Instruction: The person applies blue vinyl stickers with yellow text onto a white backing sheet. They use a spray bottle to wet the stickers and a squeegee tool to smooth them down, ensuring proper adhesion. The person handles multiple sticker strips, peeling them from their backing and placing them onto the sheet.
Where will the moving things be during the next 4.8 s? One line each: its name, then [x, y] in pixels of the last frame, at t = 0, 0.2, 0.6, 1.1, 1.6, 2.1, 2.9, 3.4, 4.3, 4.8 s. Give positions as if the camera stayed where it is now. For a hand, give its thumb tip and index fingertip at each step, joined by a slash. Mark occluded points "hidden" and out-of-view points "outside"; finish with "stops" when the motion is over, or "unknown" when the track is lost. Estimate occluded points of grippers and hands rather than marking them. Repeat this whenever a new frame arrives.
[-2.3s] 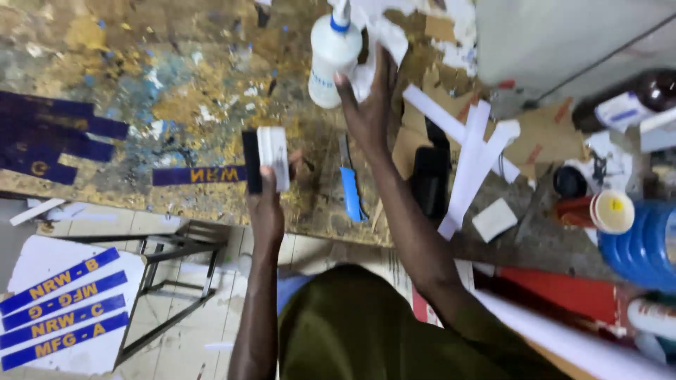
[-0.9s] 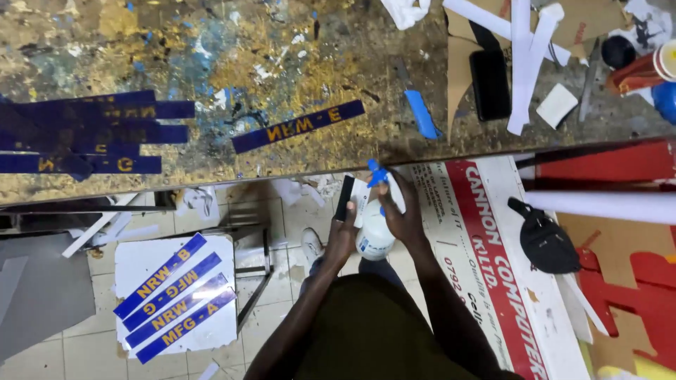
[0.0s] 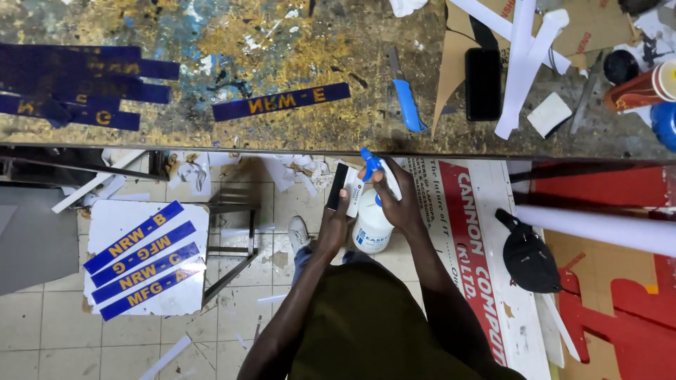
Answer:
white spray bottle with blue trigger: [373, 216] [353, 217] [328, 212] [301, 211] [299, 214] [320, 215] [362, 209] [337, 213] [378, 148] [416, 82]
white squeegee with black felt edge: [345, 190] [326, 190] [298, 185] [271, 189] [267, 194] [288, 188] [349, 174] [329, 180] [314, 129] [354, 90]
left hand: [349, 188]/[349, 183] [327, 190]/[328, 182] [293, 188]/[304, 184] [260, 194]/[279, 185] [258, 190]/[268, 185] [286, 181]/[295, 188] [349, 176]/[361, 184] [328, 182]/[336, 182] [316, 136]/[320, 128] [365, 94]/[355, 94]
right hand: [377, 170]/[364, 169] [354, 167]/[344, 170] [348, 153]/[335, 154] [306, 153]/[295, 154] [278, 168]/[272, 171] [300, 168]/[300, 175] [370, 157]/[362, 157] [351, 156]/[344, 150] [401, 125]/[423, 102] [406, 62]/[422, 37]

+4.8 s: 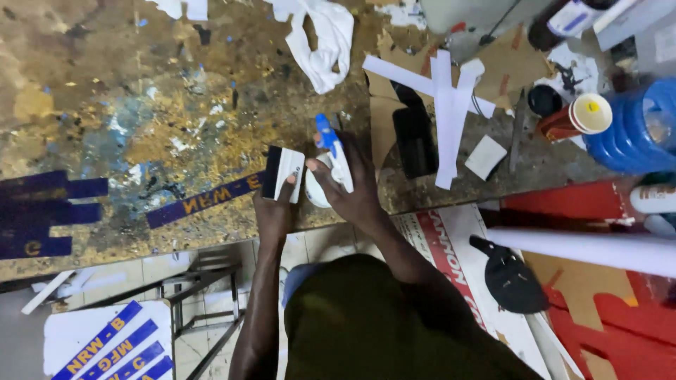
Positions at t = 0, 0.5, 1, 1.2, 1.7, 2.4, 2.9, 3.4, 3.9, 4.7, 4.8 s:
white spray bottle with blue trigger: [325, 177] [324, 180] [350, 196] [382, 224] [415, 220] [461, 230] [479, 230] [473, 229] [470, 226] [307, 136] [309, 140]
white squeegee with black felt edge: [283, 174] [278, 185] [283, 195] [306, 196] [352, 171] [341, 180] stops
white vinyl strip: [444, 111] [444, 111] [444, 111] [444, 111] [444, 111] [444, 111] [450, 95] [455, 97] [336, 152] [187, 312] [182, 313]
left hand: [294, 177]/[287, 175] [267, 193]/[271, 191] [278, 199]/[278, 203] [300, 198]/[297, 195] [347, 168]/[345, 151] [444, 177]/[443, 160] [441, 169]/[447, 144] [445, 154]/[454, 144] [247, 131]/[246, 122] [150, 233]/[166, 245] [151, 232]/[157, 240]
right hand: [310, 161]/[321, 137] [307, 164]/[309, 152] [358, 171]/[365, 153] [393, 194]/[411, 177] [440, 187]/[458, 165] [504, 203]/[486, 209] [523, 204]/[511, 187] [509, 206]/[497, 190] [543, 197]/[508, 163] [288, 124]/[342, 70] [323, 152]/[395, 117]

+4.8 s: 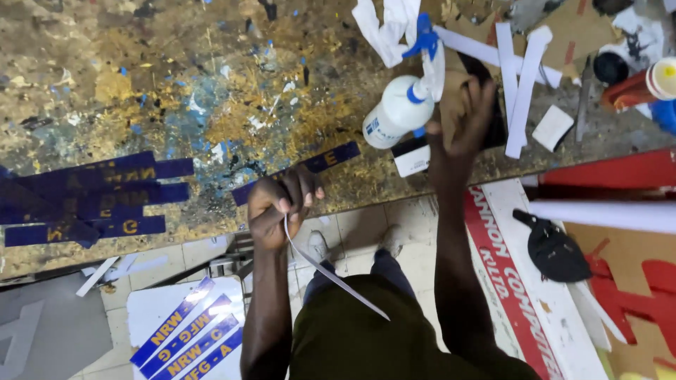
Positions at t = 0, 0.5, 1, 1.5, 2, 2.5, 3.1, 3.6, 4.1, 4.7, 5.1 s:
white vinyl strip: [330, 274] [398, 323] [495, 350] [429, 297] [363, 342] [331, 328] [330, 308] [326, 312] [329, 300] [340, 295] [353, 303]
left hand: [283, 202]/[288, 210] [351, 222]/[345, 219] [448, 246]/[446, 251] [426, 287]/[426, 274] [358, 311]/[368, 318] [341, 303]/[346, 320] [344, 284]/[349, 309] [340, 290]/[343, 312] [340, 295]/[318, 277] [352, 290]/[335, 276] [360, 298]/[357, 290]
right hand: [428, 122]/[499, 85] [391, 272]/[388, 235] [483, 296]/[457, 253] [422, 297]/[432, 262] [382, 297]/[364, 290] [351, 296]/[337, 295] [356, 297]/[342, 298] [351, 298]/[338, 301] [347, 284]/[342, 285] [360, 279]/[355, 286] [363, 281]/[360, 287]

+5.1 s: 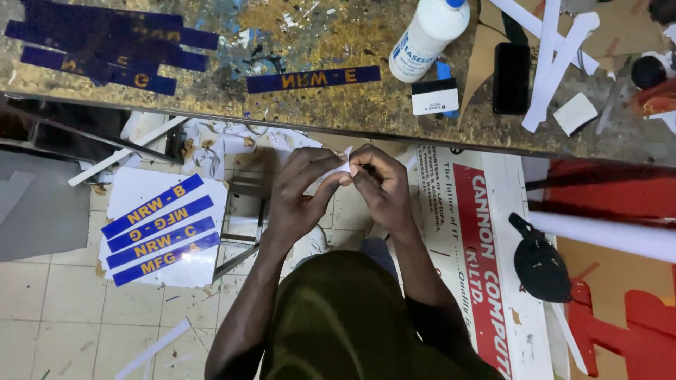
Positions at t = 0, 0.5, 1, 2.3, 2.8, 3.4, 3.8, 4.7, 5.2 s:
white spray bottle with blue trigger: [429, 37] [429, 37] [429, 37] [429, 37] [429, 37] [423, 38] [458, 65] [386, 185] [405, 187]
white vinyl strip: [338, 169] [347, 154] [313, 135] [345, 108] [351, 116] [384, 27] [407, 3] [346, 0] [361, 10]
white backing paper strip: hidden hidden [399, 148] [316, 198] stops
left hand: [345, 176]/[345, 163] [326, 150]/[335, 152] [261, 134]/[264, 133] [322, 99]/[324, 103] [313, 99]/[314, 99] outside outside outside outside
right hand: [353, 162]/[347, 171] [364, 157]/[360, 164] [450, 153]/[446, 157] [394, 172]/[389, 169] [428, 83]/[427, 78] outside [525, 28]/outside [416, 170]/[409, 136] [436, 152]/[424, 119]

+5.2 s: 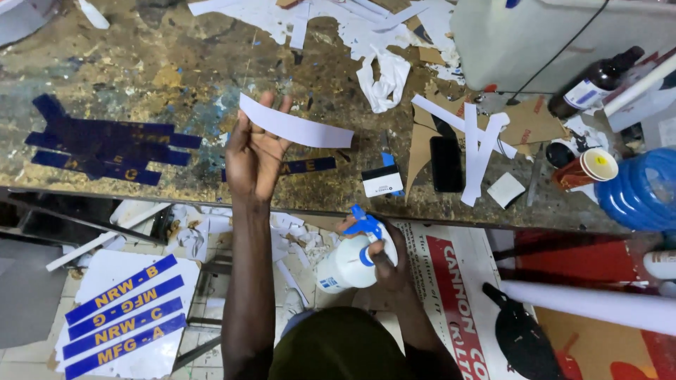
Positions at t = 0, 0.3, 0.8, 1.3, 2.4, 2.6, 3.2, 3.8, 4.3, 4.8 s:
white spray bottle with blue trigger: [350, 263] [351, 268] [338, 264] [317, 263] [301, 255] [300, 246] [302, 234] [303, 230] [299, 229] [310, 235]
white vinyl strip: [296, 128] [281, 130] [277, 133] [296, 151] [270, 182] [273, 180] [279, 176] [290, 177] [275, 175] [275, 169]
left hand: [242, 115]/[253, 105] [243, 125]/[252, 109] [233, 126]/[243, 111] [257, 144]/[261, 140] [237, 172]/[245, 166] [236, 176]/[244, 167] [227, 193]/[269, 168] [221, 215]/[227, 204] [273, 190]/[314, 185] [265, 174]/[285, 161]
right hand: [358, 231]/[353, 204] [378, 234]/[353, 226] [369, 238]/[340, 227] [368, 226]/[329, 221] [356, 192]/[311, 181] [360, 186]/[321, 184] [347, 183]/[307, 185] [341, 187]/[308, 186] [314, 207]/[294, 198] [330, 222]/[311, 204]

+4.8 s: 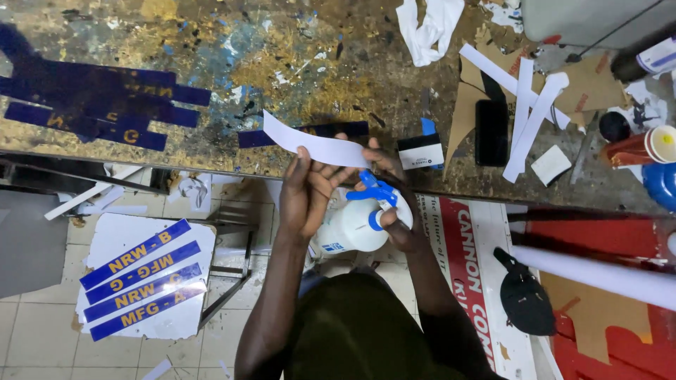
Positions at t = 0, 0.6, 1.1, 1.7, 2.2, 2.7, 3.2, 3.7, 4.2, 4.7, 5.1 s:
white spray bottle with blue trigger: [356, 225] [375, 241] [377, 240] [379, 238] [377, 235] [368, 241] [417, 144] [430, 72] [433, 61] stops
white vinyl strip: [315, 146] [293, 132] [277, 143] [267, 148] [265, 150] [264, 97] [312, 55] [364, 36] [384, 71] [344, 112] [350, 131]
left hand: [300, 149]/[321, 131] [258, 124]/[275, 115] [246, 128]/[255, 124] [239, 128]/[242, 134] [236, 128]/[245, 138] [266, 108]/[284, 99] [305, 73]/[334, 68] [362, 52]/[373, 65] [366, 87]/[385, 102] [322, 118]/[346, 131] [336, 130]/[358, 144]
right hand: [390, 220]/[356, 188] [374, 221]/[376, 189] [390, 217]/[392, 193] [396, 211]/[393, 194] [400, 217]/[397, 193] [395, 219]/[379, 194] [499, 91]/[469, 73] [440, 20]/[447, 1] [405, 99]/[400, 82] [387, 88]/[395, 64] [400, 110]/[411, 104]

